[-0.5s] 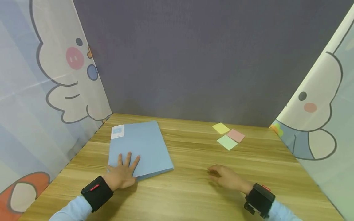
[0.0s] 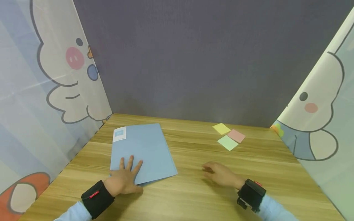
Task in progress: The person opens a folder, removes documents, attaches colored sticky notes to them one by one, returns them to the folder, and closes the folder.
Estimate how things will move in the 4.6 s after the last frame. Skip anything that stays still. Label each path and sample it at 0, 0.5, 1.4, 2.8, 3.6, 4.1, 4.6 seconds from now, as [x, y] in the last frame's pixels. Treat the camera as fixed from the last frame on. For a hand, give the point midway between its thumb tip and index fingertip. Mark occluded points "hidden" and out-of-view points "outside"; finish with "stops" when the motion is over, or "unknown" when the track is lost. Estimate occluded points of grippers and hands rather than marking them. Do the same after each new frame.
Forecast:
light blue folder: [142, 152] [141, 155] [152, 155] [186, 165] [188, 167] stops
left hand: [140, 179] [121, 159] [132, 159] [168, 168] unknown
right hand: [202, 172] [169, 158] [173, 169] [210, 191] [213, 194] [213, 194] [215, 185]

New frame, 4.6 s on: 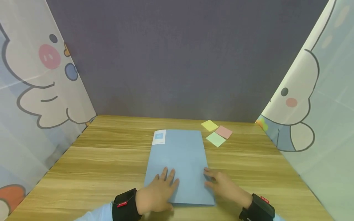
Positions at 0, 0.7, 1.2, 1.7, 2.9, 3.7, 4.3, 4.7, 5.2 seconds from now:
light blue folder: [178, 165] [178, 165] [180, 161] [178, 155] [140, 161] [138, 164] [143, 165] stops
left hand: [176, 201] [178, 198] [178, 195] [172, 187] [68, 163] [95, 172] [141, 169] unknown
right hand: [205, 183] [213, 181] [203, 183] [197, 184] [200, 183] [200, 184] unknown

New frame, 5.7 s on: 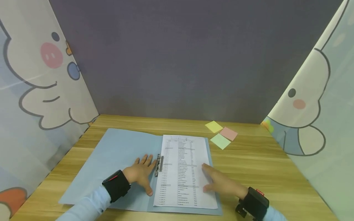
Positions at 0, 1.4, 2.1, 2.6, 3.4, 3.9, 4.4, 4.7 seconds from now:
right hand: [204, 180] [200, 172] stops

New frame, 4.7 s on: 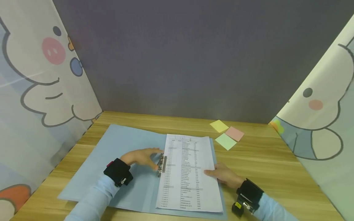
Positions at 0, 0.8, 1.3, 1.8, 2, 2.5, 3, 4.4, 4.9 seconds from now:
light blue folder: [148, 171] [148, 169] [147, 169] [148, 169] [148, 168] [146, 166] [145, 167] [132, 159] [120, 152]
left hand: [160, 164] [159, 158] [163, 149] [163, 150] [160, 155] [153, 194] [155, 197] [152, 193] [137, 183]

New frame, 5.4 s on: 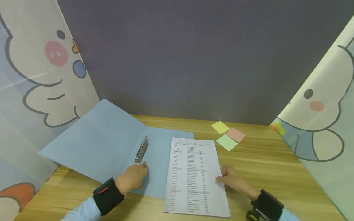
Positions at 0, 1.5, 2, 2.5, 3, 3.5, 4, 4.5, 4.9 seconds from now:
light blue folder: [125, 153] [111, 141] [104, 136] [100, 131] [95, 127] stops
left hand: [141, 183] [136, 170] [128, 164] [121, 158] [115, 154] [110, 152] [125, 155] [170, 183] [170, 189]
right hand: [217, 180] [203, 193] [203, 192] [203, 192] [203, 191] [203, 191] [203, 192] [215, 182] [217, 185]

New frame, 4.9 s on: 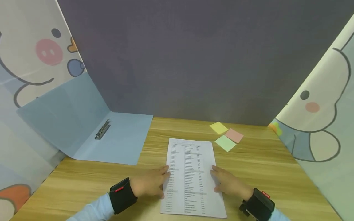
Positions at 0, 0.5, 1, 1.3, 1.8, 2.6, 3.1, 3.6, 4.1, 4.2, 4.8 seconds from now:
green sticky note pad: [225, 144] [225, 144] [225, 144] [224, 143] [223, 142] [225, 142] [224, 143] [204, 157] [194, 175] [193, 175] [192, 156]
left hand: [166, 190] [159, 192] [164, 188] [163, 194] [161, 196] [162, 197] [163, 199] [171, 175] [181, 175] [181, 177] [182, 164]
right hand: [213, 186] [207, 188] [217, 156] [229, 146] [228, 151] [232, 146] [232, 145] [210, 154] [190, 169] [189, 168] [190, 151]

